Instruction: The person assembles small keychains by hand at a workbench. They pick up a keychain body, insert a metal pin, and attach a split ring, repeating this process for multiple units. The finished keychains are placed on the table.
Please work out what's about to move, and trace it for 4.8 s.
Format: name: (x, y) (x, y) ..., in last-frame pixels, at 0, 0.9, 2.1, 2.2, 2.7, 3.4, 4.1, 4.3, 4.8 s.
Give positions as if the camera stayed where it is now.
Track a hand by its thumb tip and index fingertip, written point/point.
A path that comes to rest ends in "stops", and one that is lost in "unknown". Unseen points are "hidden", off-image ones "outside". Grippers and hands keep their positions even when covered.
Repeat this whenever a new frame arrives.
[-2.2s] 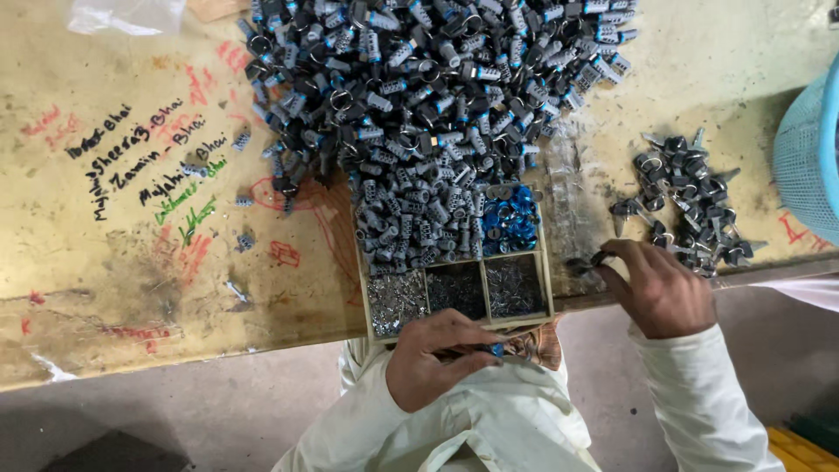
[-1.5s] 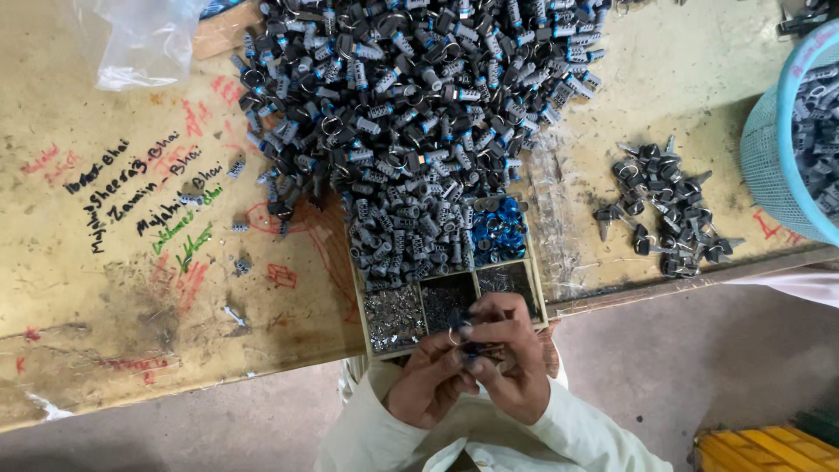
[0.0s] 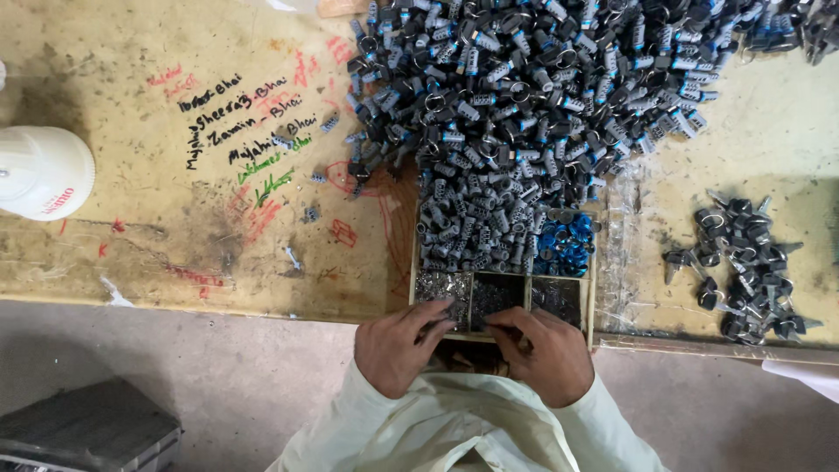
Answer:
small metal pin: hidden (483, 339) (482, 345) (482, 340) (509, 333) (504, 322) (494, 331) (482, 332) (479, 336)
left hand: (450, 326)/(447, 307) (470, 343)/(476, 335) (475, 357)/(481, 343) (477, 352)/(482, 340) (500, 338)/(511, 336) (492, 323)/(502, 328) (479, 339)/(492, 331) (471, 348)/(477, 338) (471, 350)/(481, 340)
right hand: (492, 333)/(494, 319) (500, 346)/(498, 342) (535, 324)/(539, 314) (542, 317)/(549, 306) (521, 342)/(530, 329) (509, 329)/(519, 317) (503, 337)/(510, 318) (506, 342)/(498, 330) (493, 339)/(489, 332)

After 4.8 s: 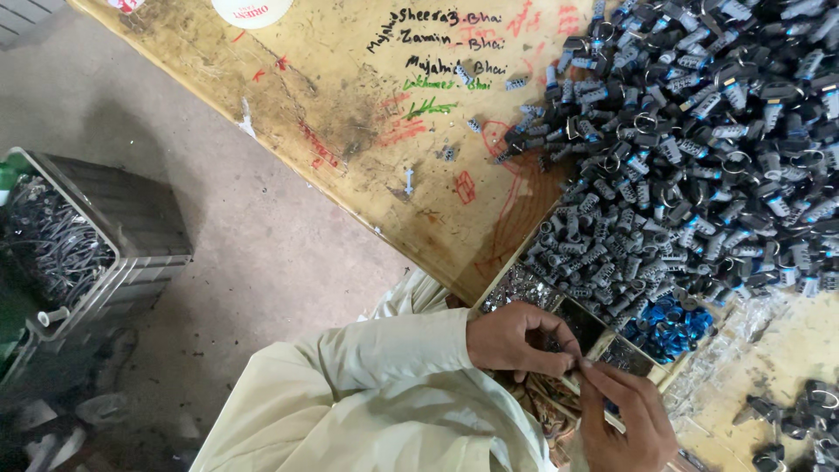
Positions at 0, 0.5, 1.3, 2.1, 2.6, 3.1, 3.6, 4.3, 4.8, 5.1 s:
grey lock cylinder: hidden hidden hidden (573, 383) (570, 361) (558, 351) (581, 384) (572, 362) (573, 366) (582, 373)
small metal pin: (579, 362) (580, 359) (565, 346) (573, 371) hidden hidden hidden hidden hidden hidden
left hand: (568, 370)/(574, 365) (566, 369)/(573, 362) (559, 351)/(565, 340) (564, 372)/(564, 361) (548, 367)/(547, 353) (549, 363)/(546, 338) (565, 379)/(585, 377) (560, 370)/(570, 358) (562, 373)/(577, 358) (568, 380)/(584, 366)
right hand: (588, 374)/(595, 367) (588, 377)/(595, 371) (637, 330)/(659, 318) (569, 390)/(604, 378) (578, 372)/(594, 364) (561, 363)/(576, 350) (578, 383)/(597, 391) (638, 348)/(650, 344) (637, 348)/(650, 354) (631, 336)/(645, 343)

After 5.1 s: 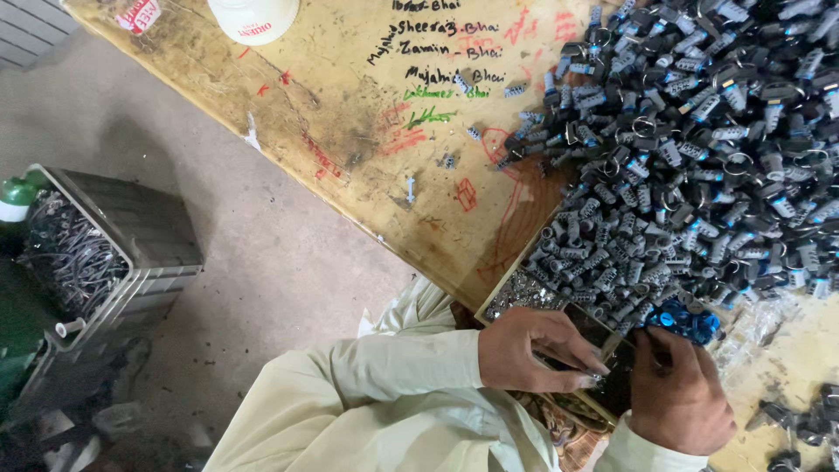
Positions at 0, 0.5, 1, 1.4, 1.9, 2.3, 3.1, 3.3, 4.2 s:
grey lock cylinder: (594, 378) (592, 369) (577, 366) (582, 368) (572, 366) (562, 387) (585, 405) (592, 397) (592, 377)
blue metal cap: hidden hidden hidden (609, 370) (592, 366) (576, 394) (602, 412) (613, 403) hidden
black-headed keys on a ring: (810, 427) (810, 427) (810, 427) (810, 427) (810, 427) (810, 427) (773, 444) (724, 445) (612, 370)
left hand: (580, 385)/(596, 370) (580, 379)/(597, 363) (581, 376)/(599, 360) (584, 378)/(607, 357) (574, 371)/(598, 357) (561, 390)/(586, 372) (586, 412)/(605, 402) (594, 403)/(612, 395) (577, 373)/(592, 372)
right hand: (642, 338)/(657, 344) (645, 352)/(657, 366) (679, 363)/(702, 360) (623, 387)/(636, 369) (595, 388)/(610, 371) (579, 405)/(576, 388) (757, 441)/(791, 448) (711, 451)/(760, 458) (605, 392)/(630, 382)

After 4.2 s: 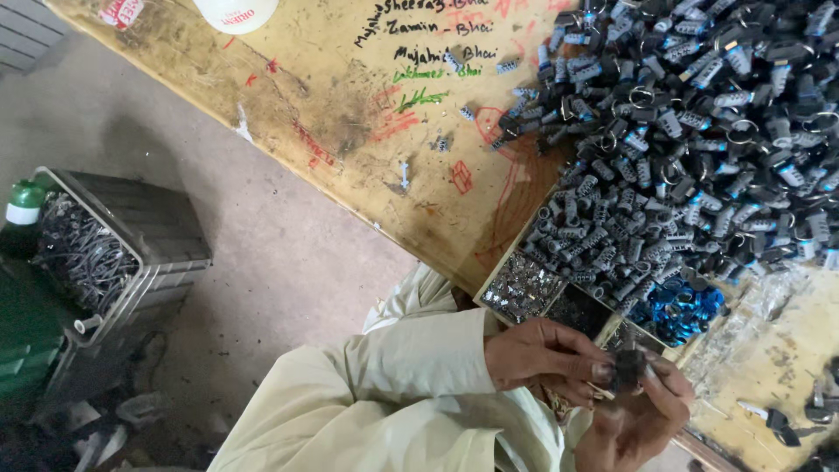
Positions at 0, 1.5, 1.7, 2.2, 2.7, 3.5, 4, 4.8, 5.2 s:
grey lock cylinder: (608, 372) (739, 417) stops
black-headed keys on a ring: (628, 367) (745, 402) stops
small metal pin: hidden hidden hidden (597, 366) (588, 376) (594, 357) (623, 384) (593, 367) (538, 342)
left hand: (591, 369)/(607, 368) (549, 325)/(553, 312) (555, 334)/(563, 325) (584, 363)/(594, 357) (575, 371)/(586, 367) (579, 363)/(593, 351) (606, 374)/(615, 377) (575, 368)/(583, 364) (529, 339)/(534, 337)
right hand: (621, 390)/(648, 379) (586, 354)/(604, 341) (589, 358)/(609, 349) (602, 375)/(653, 352) (588, 383)/(614, 364) (664, 400)/(677, 398) (633, 401)/(654, 406) (591, 381)/(616, 386) (579, 335)/(607, 319)

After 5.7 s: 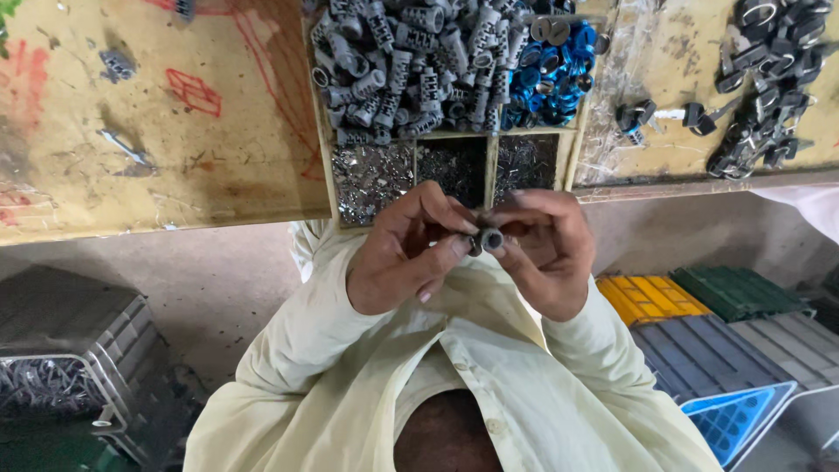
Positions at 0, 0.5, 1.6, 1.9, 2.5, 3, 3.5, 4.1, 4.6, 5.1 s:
grey lock cylinder: (636, 135) (636, 135) (636, 135) (636, 135) (636, 135) (636, 135) (636, 135) (660, 204) (608, 190) hidden
black-headed keys on a ring: (634, 115) (634, 115) (634, 115) (634, 115) (634, 115) (634, 115) (634, 115) (643, 194) (584, 175) (593, 162)
grey lock cylinder: (490, 240) (474, 232) (466, 212) (495, 220) (489, 231) (487, 255) (521, 242) (522, 232) (507, 225) (492, 231)
blue metal cap: hidden hidden hidden (501, 207) (497, 230) (493, 256) (528, 241) (535, 233) (513, 224) (496, 229)
left hand: (453, 247)/(453, 234) (460, 243)/(445, 230) (462, 241)/(468, 211) (478, 238)/(496, 195) (477, 254)/(488, 214) (478, 283)/(492, 247) (516, 260)/(531, 232) (513, 248)/(531, 215) (484, 240)/(500, 211) (481, 250)/(490, 223)
right hand: (495, 242)/(506, 214) (487, 230)/(486, 214) (532, 140)/(547, 127) (519, 217)/(531, 184) (513, 237)/(512, 222) (513, 255)/(513, 229) (548, 229)/(556, 196) (639, 206)/(679, 171) (574, 197)/(615, 189) (577, 177)/(608, 175)

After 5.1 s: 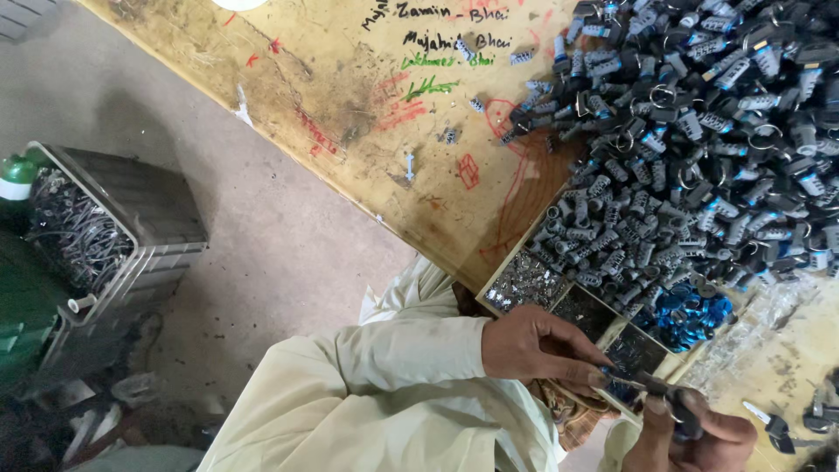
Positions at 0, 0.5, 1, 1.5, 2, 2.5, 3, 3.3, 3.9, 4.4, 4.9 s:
black-headed keys on a ring: (675, 403) (664, 386) (654, 384) (645, 368) (624, 370) (746, 345) hidden hidden hidden hidden hidden
grey lock cylinder: (606, 375) (607, 374) (608, 379) (608, 367) (606, 362) (715, 367) hidden hidden hidden hidden hidden
left hand: (592, 379)/(604, 371) (592, 378)/(607, 369) (589, 367)/(601, 370) (587, 381)/(598, 363) (586, 373)/(595, 357) (552, 373)/(560, 351) (536, 323)/(533, 311) (537, 334)/(530, 318) (572, 363)/(582, 352) (581, 376)/(595, 364) (579, 380)/(586, 369)
right hand: (665, 399)/(688, 415) (665, 395)/(693, 409) (663, 393)/(682, 404) (652, 383)/(667, 396) (620, 376)/(653, 368) (750, 392)/(754, 330) (586, 359)/(596, 346) (582, 360)/(589, 350) (607, 374)/(610, 370) (609, 384)/(613, 381) (603, 380)/(611, 379)

